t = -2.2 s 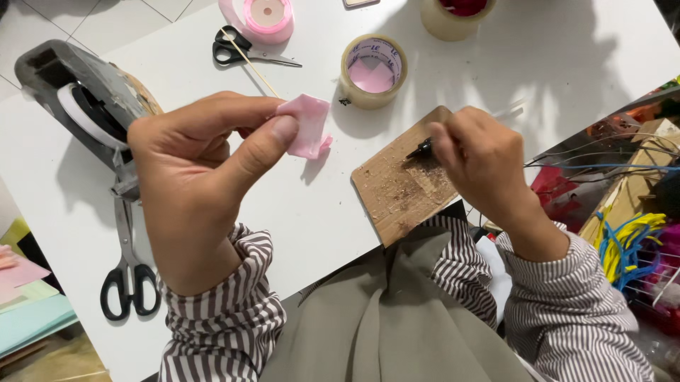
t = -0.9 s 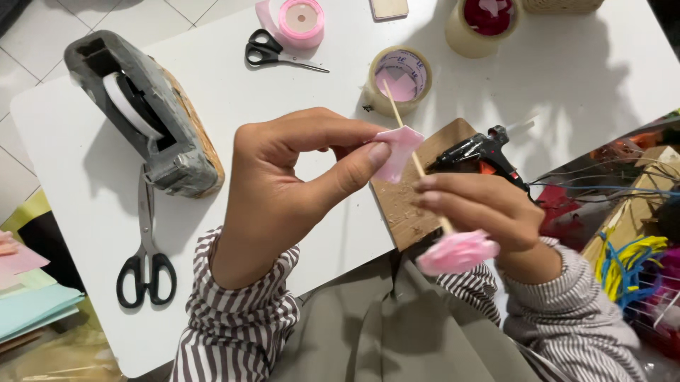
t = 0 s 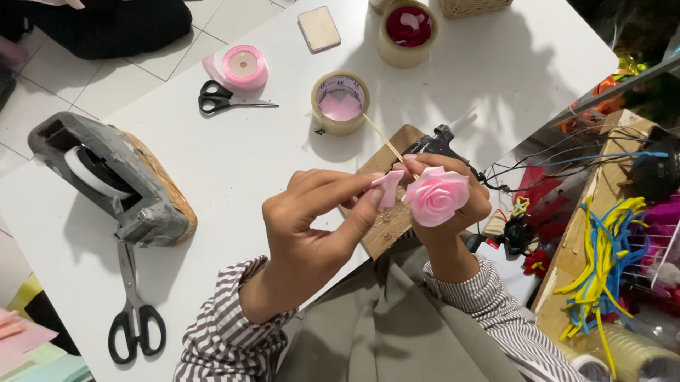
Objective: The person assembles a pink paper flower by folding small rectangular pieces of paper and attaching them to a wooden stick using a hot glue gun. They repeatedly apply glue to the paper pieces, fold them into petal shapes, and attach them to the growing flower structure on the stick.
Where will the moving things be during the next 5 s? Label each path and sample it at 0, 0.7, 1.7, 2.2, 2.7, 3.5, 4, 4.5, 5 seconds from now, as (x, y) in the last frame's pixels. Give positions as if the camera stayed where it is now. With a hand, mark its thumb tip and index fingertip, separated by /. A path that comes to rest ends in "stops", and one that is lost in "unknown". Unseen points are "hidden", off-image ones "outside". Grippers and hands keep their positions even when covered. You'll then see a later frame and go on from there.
pink rose on a wooden stick: (435, 196) (443, 217) (427, 215) (421, 219) (412, 210) (411, 208) (407, 204) (421, 206) (412, 203)
folded pink paper petal: (388, 187) (395, 197) (403, 214) hidden hidden hidden hidden hidden hidden
left hand: (375, 193)/(375, 181) (385, 202)/(385, 193) (396, 220)/(403, 207) (400, 227)/(398, 213) (392, 213)/(391, 210) (399, 219)/(405, 201) (394, 211)/(400, 190) (416, 237)/(420, 217) (389, 237)/(402, 250)
right hand: (399, 170)/(415, 160) (409, 191)/(422, 180) (406, 181)/(409, 175) (409, 181)/(414, 179) (407, 181)/(405, 167) (414, 184)/(413, 165) (404, 175)/(409, 162) (403, 165)/(424, 160) (394, 175)/(407, 164)

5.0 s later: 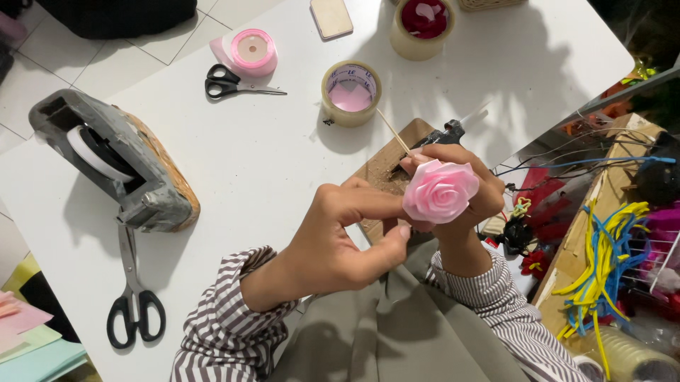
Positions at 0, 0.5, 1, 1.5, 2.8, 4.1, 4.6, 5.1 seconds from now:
pink rose on a wooden stick: (441, 191) (439, 204) (431, 206) (445, 196) (402, 175) (442, 247) (447, 247) (448, 240)
left hand: (405, 229)/(418, 242) (399, 229)/(421, 213) (401, 208)/(408, 216) (433, 236)/(434, 223) (370, 179)/(388, 175) (398, 266)/(412, 231) (410, 319)/(466, 193) (407, 339)/(453, 209)
right hand: (408, 166)/(422, 155) (430, 180)/(437, 167) (415, 178)/(417, 165) (413, 159)/(433, 159) (377, 211)/(390, 201) (411, 225)/(423, 206) (420, 207)/(425, 202) (417, 198)/(434, 194)

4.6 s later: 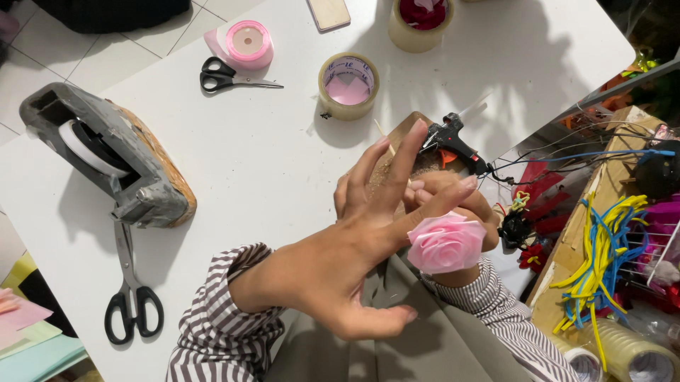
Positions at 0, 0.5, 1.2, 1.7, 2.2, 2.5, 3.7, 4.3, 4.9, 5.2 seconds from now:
pink rose on a wooden stick: (445, 241) (446, 234) (440, 239) (424, 243) (423, 202) (425, 203) (413, 215) (411, 214) (426, 199) (425, 196)
left hand: (408, 314)/(465, 186) (405, 334)/(451, 202) (408, 226)/(428, 233) (423, 251)/(352, 101) (401, 205)/(318, 67) (411, 216)/(347, 77) (420, 197)/(425, 132) (400, 197)/(395, 220) (397, 211)/(401, 209) (397, 218)/(401, 169)
right hand: (418, 201)/(423, 196) (416, 192)/(433, 188) (406, 194)/(422, 194) (410, 229)/(413, 205) (397, 189)/(398, 181) (410, 187)/(411, 177) (396, 188)/(402, 189) (393, 185)/(387, 175) (400, 179)/(402, 165) (395, 177)/(406, 171)

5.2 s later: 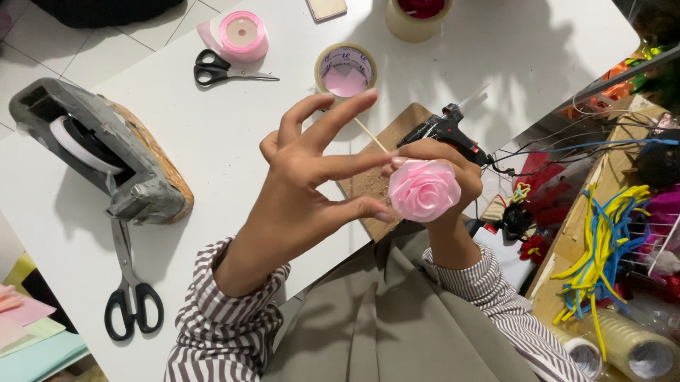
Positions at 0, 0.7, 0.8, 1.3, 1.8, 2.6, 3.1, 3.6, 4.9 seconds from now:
pink rose on a wooden stick: (424, 189) (411, 194) (405, 203) (419, 204) (422, 200) (440, 172) (427, 184) (414, 187) (412, 74)
left hand: (395, 212)/(399, 162) (426, 179)/(445, 136) (425, 183)/(454, 167) (417, 217)/(433, 162) (383, 179)/(383, 175) (353, 237)/(369, 106) (384, 218)/(345, 87) (387, 186)/(358, 104) (103, 217)/(102, 216)
right hand: (394, 170)/(404, 163) (402, 165)/(405, 169) (393, 168)/(396, 162) (422, 178)/(405, 172) (408, 191)/(433, 176) (415, 142)/(425, 135) (410, 160)/(419, 145) (405, 175)/(416, 148) (357, 59)/(359, 74)

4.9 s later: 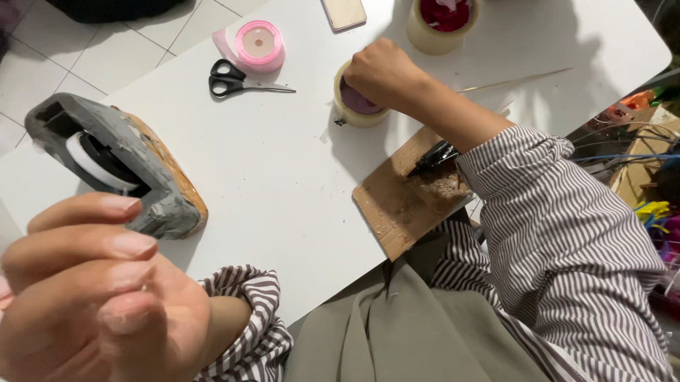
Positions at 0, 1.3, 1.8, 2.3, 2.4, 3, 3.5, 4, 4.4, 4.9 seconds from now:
black hot glue gun: (438, 156) (438, 156) (438, 156) (438, 156) (438, 156) (460, 154) (466, 165) (575, 177) (574, 203) (565, 195)
pink rectangular paper piece: hidden (346, 113) (330, 111) (349, 134) (357, 143) (385, 168) (387, 178) (407, 177) (447, 204) (449, 206)
pink rectangular paper piece: hidden (362, 151) (357, 98) hidden hidden hidden hidden hidden hidden hidden
left hand: (131, 288)/(127, 277) (352, 114)/(347, 104) (328, 113)/(328, 108) (350, 145)/(346, 135) (352, 147)/(353, 143) (387, 171)/(386, 170) (384, 176)/(382, 170) (403, 173)/(399, 185) (445, 199)/(438, 211) (446, 201)/(438, 216)
right hand: (375, 70)/(376, 86) (384, 152)/(380, 140) (365, 107)/(362, 110) (421, 93)/(417, 84) (460, 106)/(459, 109) (472, 170)/(480, 157) (475, 179)/(482, 156) (557, 197)/(560, 168) (544, 218)/(544, 193) (533, 219)/(536, 197)

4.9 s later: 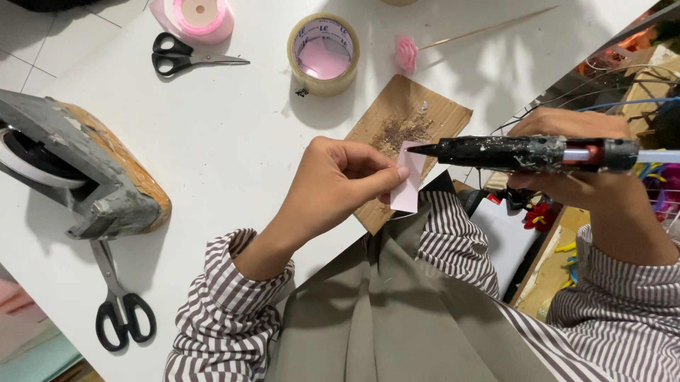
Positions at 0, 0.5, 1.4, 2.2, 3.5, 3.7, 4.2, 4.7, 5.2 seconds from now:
black hot glue gun: (523, 154) (526, 155) (498, 164) (443, 108) (436, 111) stops
pink rectangular paper piece: (409, 176) (402, 165) (401, 148) (386, 149) (402, 220) (404, 221) (411, 211) (417, 203) (411, 162)
left hand: (405, 172)/(398, 189) (397, 160)/(393, 172) (394, 148)/(396, 157) (382, 145)/(379, 154) (409, 200)/(420, 194) (412, 200)/(420, 201) (412, 191)/(419, 195) (415, 205)/(414, 221) (407, 171)/(414, 169)
right hand: (505, 182)/(509, 157) (507, 181)/(507, 146) (485, 198)/(487, 171) (441, 109)/(460, 155) (434, 200)/(417, 192) (439, 201)/(410, 196) (428, 198)/(420, 175) (427, 189)/(430, 170) (421, 202)/(430, 196)

